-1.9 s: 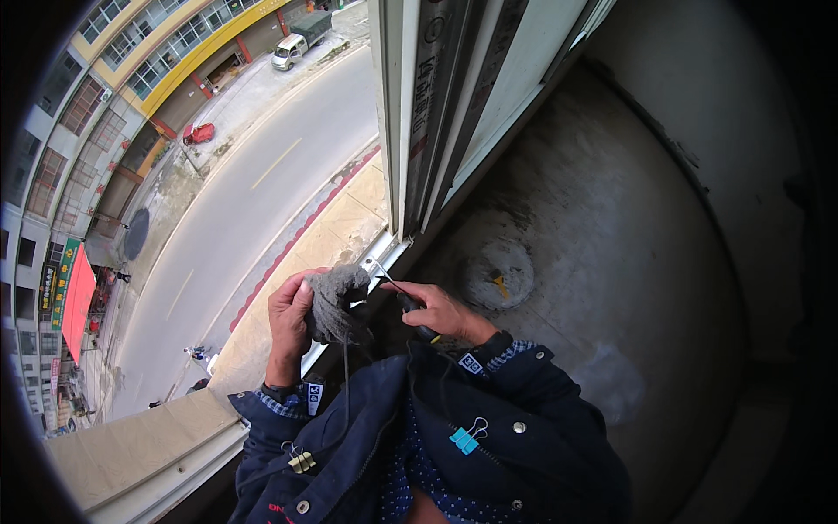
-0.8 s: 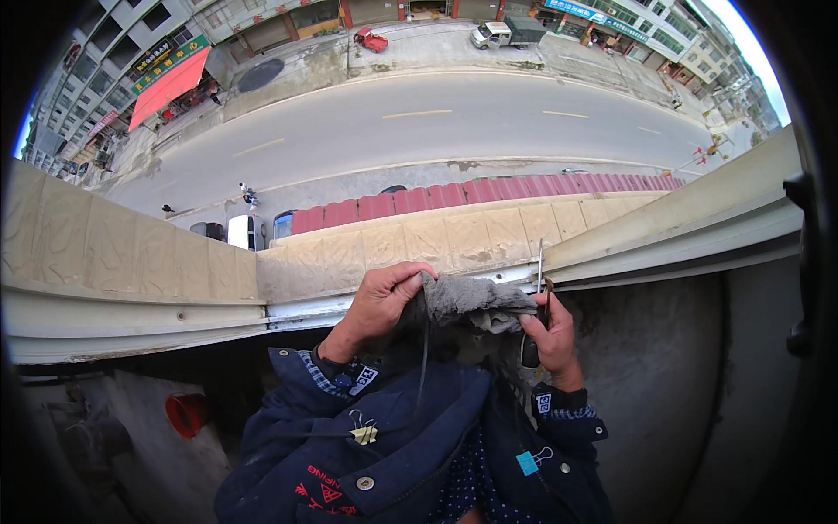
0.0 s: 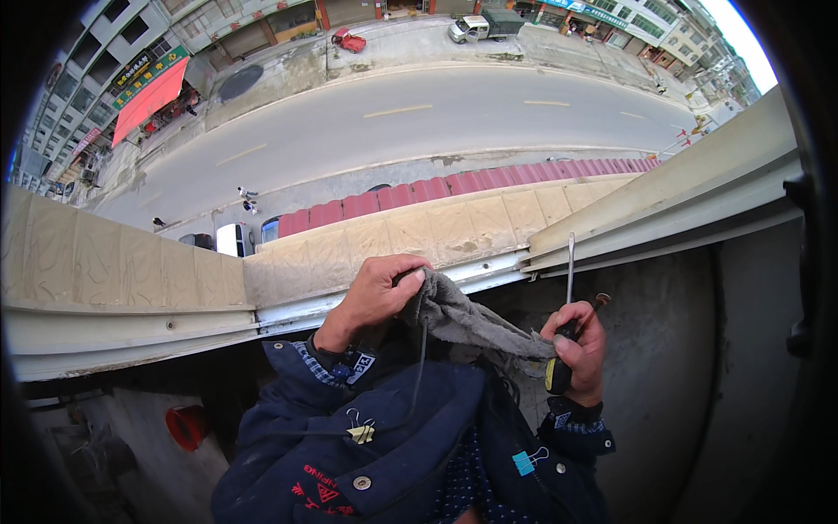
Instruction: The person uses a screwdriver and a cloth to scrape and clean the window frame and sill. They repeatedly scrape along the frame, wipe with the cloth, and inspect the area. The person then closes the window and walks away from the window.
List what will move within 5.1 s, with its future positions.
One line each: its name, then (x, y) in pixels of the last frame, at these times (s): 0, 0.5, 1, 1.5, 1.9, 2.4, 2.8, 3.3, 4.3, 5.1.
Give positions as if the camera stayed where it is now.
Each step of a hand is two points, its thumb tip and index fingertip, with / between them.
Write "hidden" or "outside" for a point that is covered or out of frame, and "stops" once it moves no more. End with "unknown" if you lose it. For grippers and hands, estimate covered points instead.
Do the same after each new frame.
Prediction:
grey cloth: (474, 325) (507, 332) (505, 329) (508, 297) (464, 272) (463, 272) (475, 272) (473, 278) (459, 289) (462, 290)
black and yellow screwdriver with small brush: (566, 334) (573, 301) (578, 355) (568, 320) (524, 342) (486, 323) (477, 300) (475, 296) (488, 319) (507, 330)
left hand: (418, 277)/(429, 271) (469, 349)/(505, 320) (466, 313)/(477, 302) (468, 287)/(483, 274) (440, 265)/(441, 256) (438, 265)/(441, 257) (455, 276)/(450, 271) (463, 283)/(472, 265) (441, 278)/(451, 271) (443, 291)/(450, 282)
right hand: (557, 340)/(559, 317) (570, 302)/(574, 269) (564, 357)/(568, 341) (567, 311)/(567, 309) (517, 343)/(516, 331) (478, 329)/(488, 298) (476, 301)/(491, 283) (473, 284)/(486, 278) (489, 305)/(483, 300) (517, 328)/(506, 308)

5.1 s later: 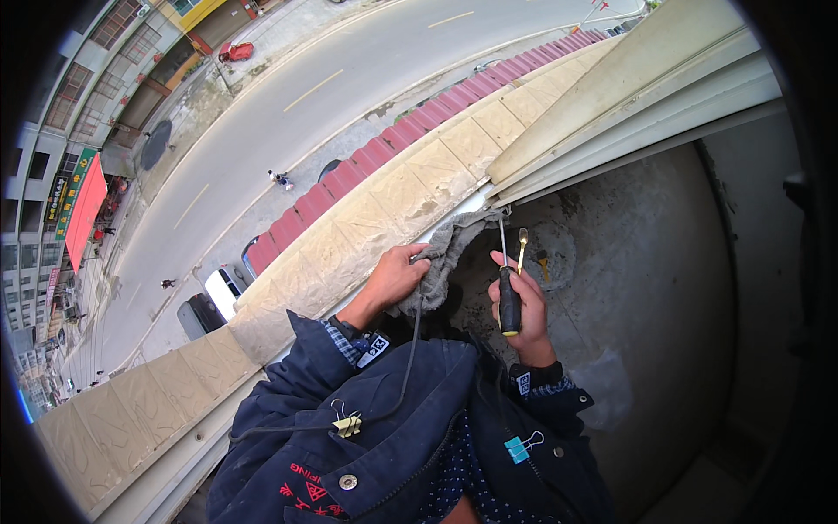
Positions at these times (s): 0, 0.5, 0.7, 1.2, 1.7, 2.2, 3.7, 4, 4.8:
grey cloth: (443, 253) (443, 253) (442, 255) (451, 243) (447, 244) (441, 254) (448, 260) (447, 259) (423, 277)
black and yellow screwdriver with small brush: (507, 279) (489, 284) (477, 288) (449, 286) (434, 280) (435, 275) (475, 236) (470, 239) (445, 286)
left hand: (423, 263)/(427, 249) (421, 265)/(428, 252) (423, 265)/(429, 252) (429, 264)/(439, 260) (413, 243)/(428, 258) (417, 240)/(429, 254) (440, 246)/(447, 254) (444, 266)/(448, 252) (427, 275)/(420, 250)
right hand: (516, 273)/(495, 256) (498, 277)/(474, 258) (485, 282)/(466, 260) (454, 281)/(437, 265) (439, 272)/(423, 252) (448, 283)/(437, 265) (463, 254)/(490, 233) (457, 259)/(487, 234) (448, 299)/(447, 280)

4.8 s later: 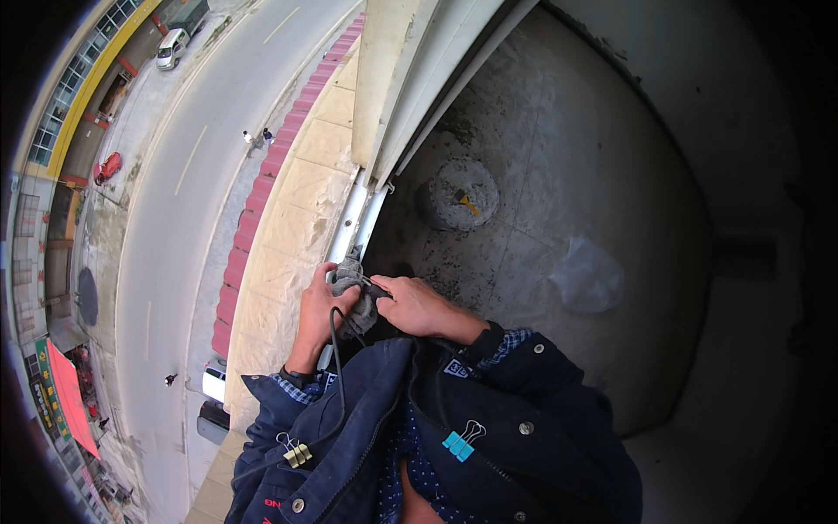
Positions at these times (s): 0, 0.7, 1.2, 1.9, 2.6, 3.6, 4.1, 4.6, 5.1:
grey cloth: (352, 291) (360, 221) (365, 193) (336, 233) (320, 318) (321, 334) (303, 396) (320, 396) (321, 395)
black and yellow screwdriver with small brush: (375, 290) (390, 227) (410, 228) (412, 220) (400, 256) (378, 274) (334, 336) (310, 389) (303, 388)
left hand: (354, 288)/(336, 268) (348, 205)/(337, 190) (374, 213)/(363, 207) (377, 209)/(372, 211) (328, 332)/(316, 336) (322, 334)/(306, 336) (298, 399)/(294, 405) (317, 407)/(308, 412) (328, 402)/(332, 399)
right hand: (383, 300)/(375, 281) (393, 241)/(392, 216) (417, 244)/(411, 218) (421, 233)/(410, 212) (418, 259)/(391, 245) (396, 278)/(372, 269) (350, 339)/(328, 332) (316, 389)/(301, 394) (310, 381)/(300, 388)

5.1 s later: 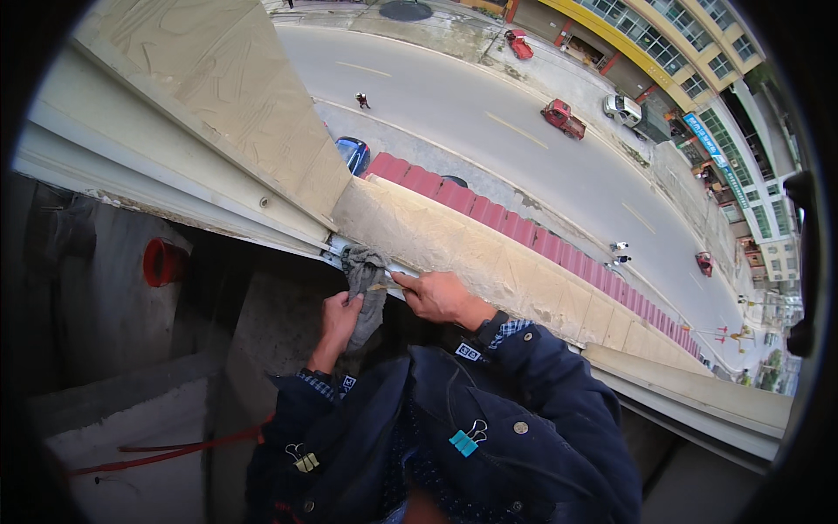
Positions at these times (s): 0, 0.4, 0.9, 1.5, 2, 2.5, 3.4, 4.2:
grey cloth: (367, 288) (352, 281) (354, 276) (352, 283) (342, 286) (339, 299) (339, 315) (364, 281)
black and yellow screwdriver with small brush: (398, 282) (366, 267) (384, 274) (370, 264) (365, 262) (361, 269) (361, 279) (371, 252)
left hand: (360, 295)/(360, 298) (344, 279)/(347, 292) (340, 255)/(341, 279) (342, 270)/(348, 284) (334, 271)/(333, 291) (330, 284)/(325, 298) (327, 300)/(322, 312) (354, 265)/(348, 280)
right hand: (408, 293)/(396, 276) (370, 277)/(359, 256) (394, 285)/(377, 267) (380, 273)/(366, 260) (369, 273)/(358, 256) (370, 276)/(357, 263) (371, 285)/(356, 272) (375, 257)/(366, 250)

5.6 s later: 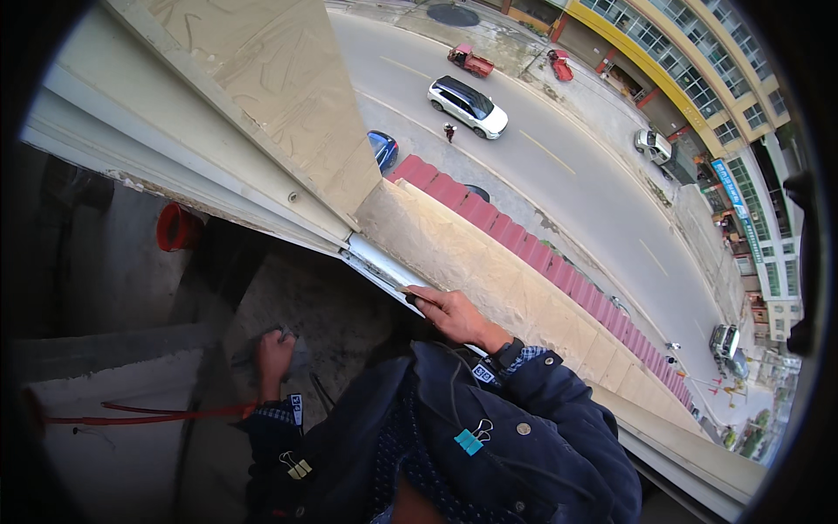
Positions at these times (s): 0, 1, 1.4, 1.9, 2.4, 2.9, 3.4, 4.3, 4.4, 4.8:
grey cloth: (293, 350) (370, 282) (369, 289) (359, 281) (355, 273) (349, 279) (328, 289) (356, 289) stops
black and yellow screwdriver with small brush: (407, 292) (425, 274) (406, 277) (372, 251) (366, 254) (377, 261) (392, 234) (370, 220) (370, 220) (360, 213)
left hand: (289, 338)/(281, 344) (365, 286)/(364, 294) (362, 288)/(360, 305) (351, 278)/(350, 296) (348, 271)/(345, 288) (350, 287)/(335, 297) (316, 283)/(318, 292) (351, 281)/(343, 293) stops
right hand: (419, 306)/(405, 290) (437, 283)/(424, 265) (412, 286)/(401, 275) (381, 258)/(365, 254) (377, 262)/(365, 254) (386, 266)/(369, 259) (398, 242)/(388, 226) (374, 233)/(362, 215) (373, 232)/(361, 214) (367, 231)/(356, 211)

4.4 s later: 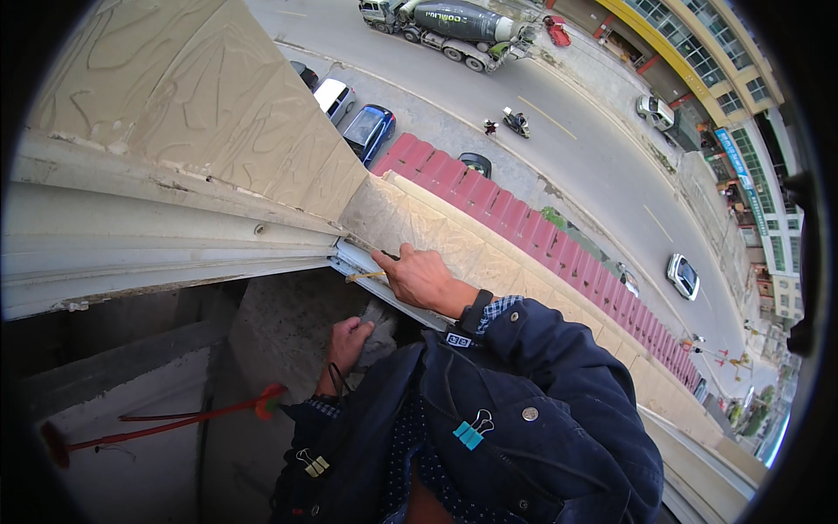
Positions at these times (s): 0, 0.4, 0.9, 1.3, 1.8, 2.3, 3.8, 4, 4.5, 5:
black and yellow screwdriver with small brush: (386, 258) (374, 248) (373, 251) (370, 253) (372, 247) (377, 246) (377, 253) (399, 254) (438, 220) (426, 234)
right hand: (392, 274)/(376, 251) (384, 269)/(368, 245) (384, 272)/(365, 246) (380, 273)/(360, 250) (379, 267)/(361, 247) (382, 267)/(364, 246) (386, 274)/(365, 251) (405, 272)/(384, 249) (436, 224)/(435, 213) (428, 244)/(424, 228)

